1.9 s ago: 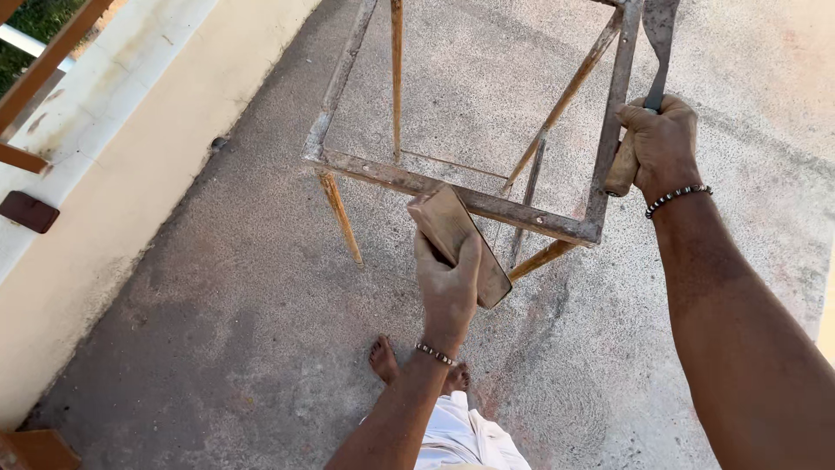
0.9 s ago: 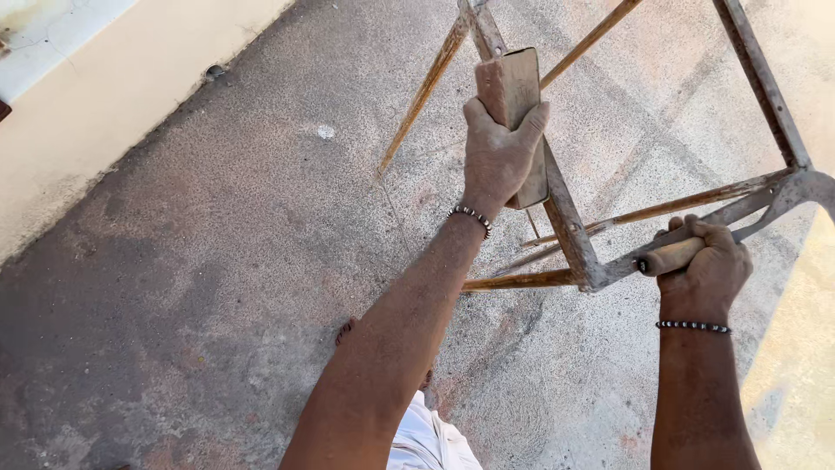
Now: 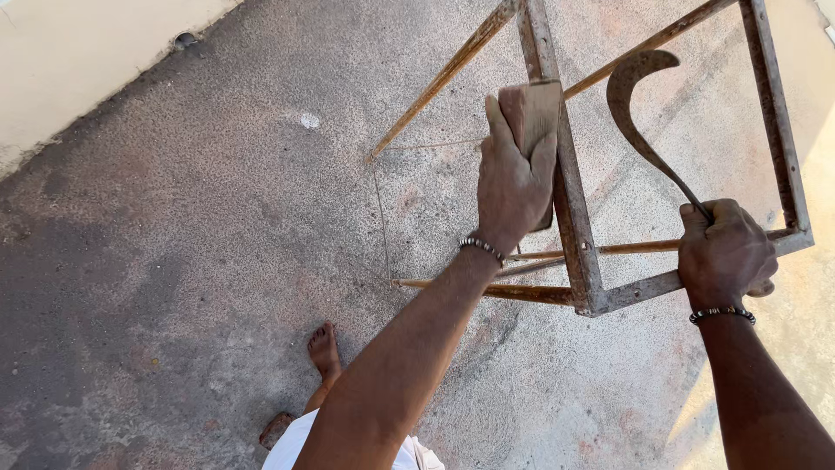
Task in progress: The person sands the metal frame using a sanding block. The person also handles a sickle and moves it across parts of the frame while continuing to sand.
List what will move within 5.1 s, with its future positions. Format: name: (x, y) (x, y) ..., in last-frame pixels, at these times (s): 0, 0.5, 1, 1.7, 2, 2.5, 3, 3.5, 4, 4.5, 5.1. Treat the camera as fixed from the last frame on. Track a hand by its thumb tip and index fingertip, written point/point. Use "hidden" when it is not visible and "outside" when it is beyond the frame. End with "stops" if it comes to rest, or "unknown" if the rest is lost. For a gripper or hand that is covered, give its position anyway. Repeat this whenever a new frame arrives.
sanding block: (532, 150) (524, 129) (527, 110) (540, 146) (529, 22) (512, 40) (507, 10) (512, 15) (516, 77) (549, 137) (587, 291)
left hand: (558, 147)/(493, 111) (549, 138)/(491, 92) (548, 117)/(490, 74) (555, 126)/(499, 76) (543, 32)/outside (532, 37)/outside outside outside (557, 99)/(505, 34) (538, 193)/(574, 121) (555, 281)/(633, 237)
right hand: (686, 211)/(700, 225) (692, 213)/(703, 231) (693, 215)/(704, 232) (694, 218)/(705, 235) (693, 225)/(704, 241) (693, 228)/(706, 245) (692, 227)/(703, 243) (692, 231)/(702, 247) (686, 221)/(697, 241) (682, 211)/(696, 231) (679, 206)/(693, 226)

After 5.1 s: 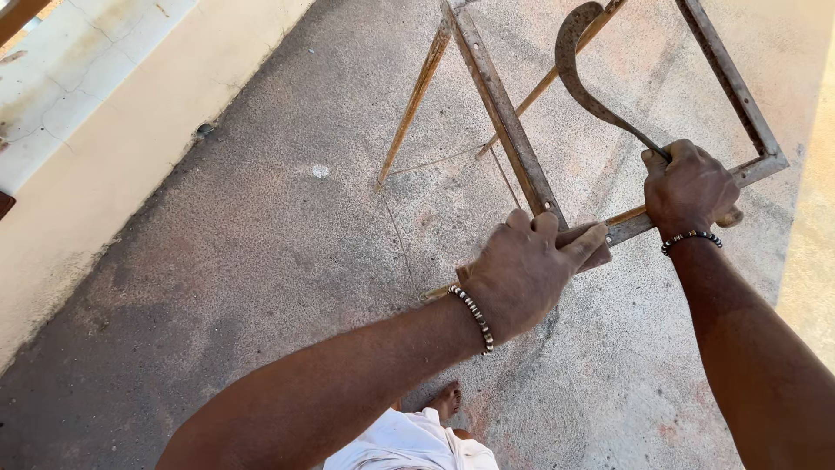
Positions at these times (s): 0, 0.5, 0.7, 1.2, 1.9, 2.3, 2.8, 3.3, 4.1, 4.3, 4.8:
rusty metal stool frame: (587, 124) (595, 127) (598, 118) (603, 118) (603, 118) (603, 118) (603, 118) (603, 118) (601, 134) (592, 130) (599, 117)
sanding block: (561, 255) (531, 181) (564, 240) (499, 258) (569, 322) (572, 320) (557, 317) (616, 350) (776, 216) (624, 264) (686, 249)
sickle with wooden handle: (620, 123) (619, 121) (622, 115) (621, 148) (533, 267) (525, 273) (529, 261) (548, 120) (541, 108) (532, 106) (532, 104)
left hand: (531, 253)/(585, 195) (527, 222)/(580, 163) (528, 246)/(590, 193) (524, 254)/(476, 194) (576, 334)/(582, 310) (570, 307)/(584, 317) (559, 303)/(568, 322) (560, 163)/(564, 190) (564, 113)/(557, 109) (559, 114)/(552, 110) (556, 112)/(548, 108)
right hand: (644, 155)/(664, 169) (639, 153)/(658, 167) (641, 149)/(659, 164) (621, 206)/(614, 220) (566, 354)/(564, 316) (629, 342)/(597, 299) (575, 330)/(571, 292) (645, 350)/(638, 331) (731, 223)/(795, 174) (628, 269)/(665, 219) (680, 264)/(728, 208)

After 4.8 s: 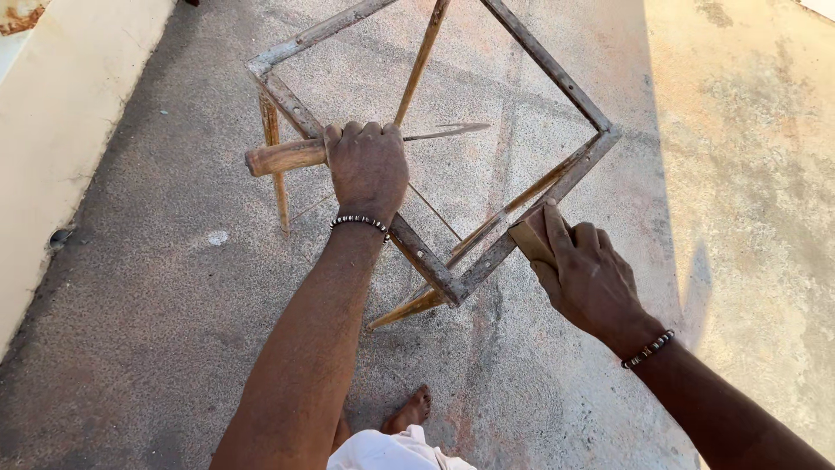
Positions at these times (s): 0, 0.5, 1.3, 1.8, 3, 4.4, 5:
rusty metal stool frame: (431, 144) (429, 144) (439, 141) (426, 148) (433, 158) (423, 167) (428, 149)
sanding block: (541, 243) (577, 208) (624, 183) (618, 155) (575, 189) (489, 289) (505, 274)
right hand: (540, 257)/(562, 198) (575, 217)/(601, 164) (603, 176)/(635, 123) (605, 167)/(641, 114) (557, 204)/(585, 146) (485, 309)/(504, 247) (514, 293)/(535, 241)

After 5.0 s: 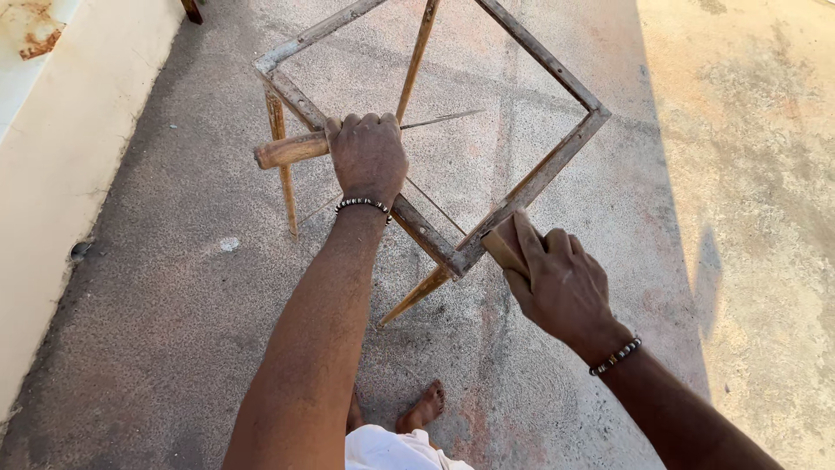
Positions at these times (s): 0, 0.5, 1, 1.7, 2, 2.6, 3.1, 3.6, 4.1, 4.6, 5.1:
rusty metal stool frame: (431, 133) (432, 134) (435, 137) (481, 140) (445, 137) (441, 128) (442, 129) (462, 122) (466, 123) stops
sanding block: (511, 251) (535, 220) (553, 209) (644, 277) (544, 254) (625, 164) (590, 178) (597, 170) (619, 155) (612, 170) (569, 207)
sickle with wooden handle: (368, 134) (366, 137) (368, 137) (413, 133) (375, 132) (368, 127) (366, 129) (384, 122) (394, 117) (401, 125) (389, 122)
left hand: (394, 137)/(386, 134) (392, 142)/(384, 138) (389, 145)/(382, 139) (402, 134)/(396, 133) (398, 142)/(390, 136) (399, 147)/(385, 135) (389, 135)/(382, 135) (403, 126)/(394, 129) (410, 124)/(398, 131) (418, 126)/(403, 131) (402, 127)/(392, 131)
right hand: (522, 269)/(539, 217) (530, 245)/(546, 188) (541, 234)/(557, 175) (569, 259)/(589, 206) (551, 269)/(570, 213) (594, 176)/(622, 126) (583, 164)/(637, 141) (600, 156)/(629, 165) (623, 138)/(651, 151) (621, 151)/(640, 164) (566, 197)/(598, 205)

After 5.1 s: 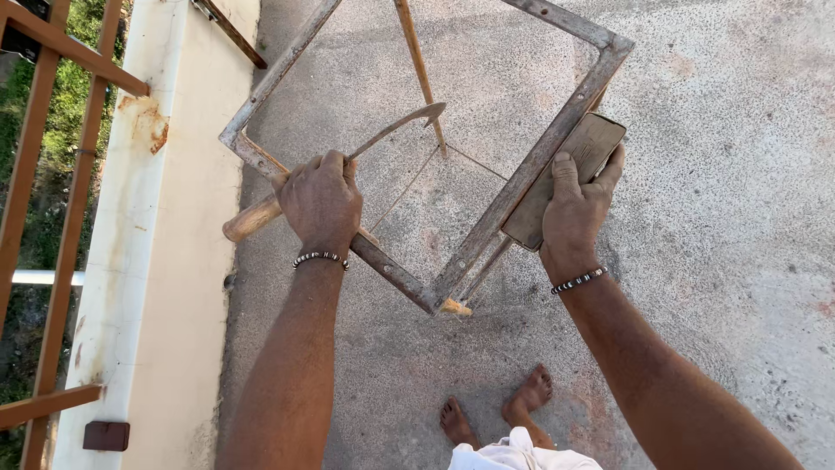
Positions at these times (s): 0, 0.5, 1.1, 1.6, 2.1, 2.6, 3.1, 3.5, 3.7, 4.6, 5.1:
rusty metal stool frame: (424, 131) (411, 145) (392, 162) (389, 168) (383, 160) (408, 159) (395, 151) (407, 149) (412, 147) (408, 175) (408, 171)
sanding block: (564, 180) (499, 262) (447, 345) (433, 389) (450, 343) (458, 367) (484, 289) (516, 272) (547, 315) (483, 307) (483, 305)
left hand: (350, 166)/(343, 174) (344, 173)/(340, 180) (341, 186)/(335, 186) (344, 183)/(338, 187) (344, 183)/(337, 186) (347, 185)/(340, 186) (346, 182)/(338, 185) (350, 182)/(341, 188) (354, 175)/(344, 183) (359, 157)/(348, 166) (357, 162)/(347, 172)
right hand: (547, 177)/(609, 161) (483, 250)/(552, 221) (437, 329)/(488, 295) (431, 358)/(476, 321) (445, 335)/(483, 300) (459, 327)/(494, 293) (472, 277)/(515, 248) (519, 258)/(524, 242) (559, 294)/(542, 294) (498, 343)/(494, 321) (514, 332)/(522, 332)

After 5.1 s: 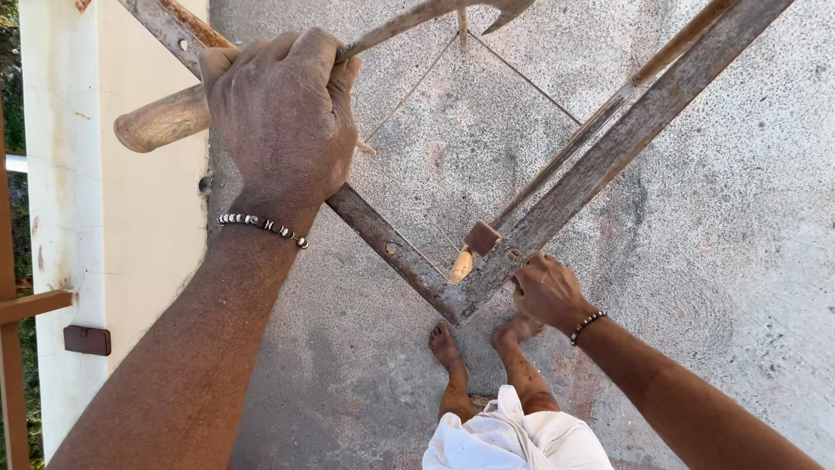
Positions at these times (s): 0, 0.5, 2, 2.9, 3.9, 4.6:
rusty metal stool frame: (437, 91) (461, 77) outside outside outside outside
sanding block: (496, 248) (507, 236) (625, 158) (676, 80) (612, 165) (619, 129)
sickle with wooden handle: (326, 59) (351, 56) outside (351, 6) (349, 20) (341, 18)
left hand: (353, 66)/(335, 81) (373, 52)/(353, 72) (364, 16)/(342, 31) (348, 25)/(329, 31) (351, 27)/(328, 30) (342, 42)/(319, 43)
right hand: (526, 285)/(535, 285) (542, 264)/(549, 268) (619, 182)/(633, 131) (685, 115)/(683, 61) (616, 181)/(620, 137) (597, 136)/(631, 138)

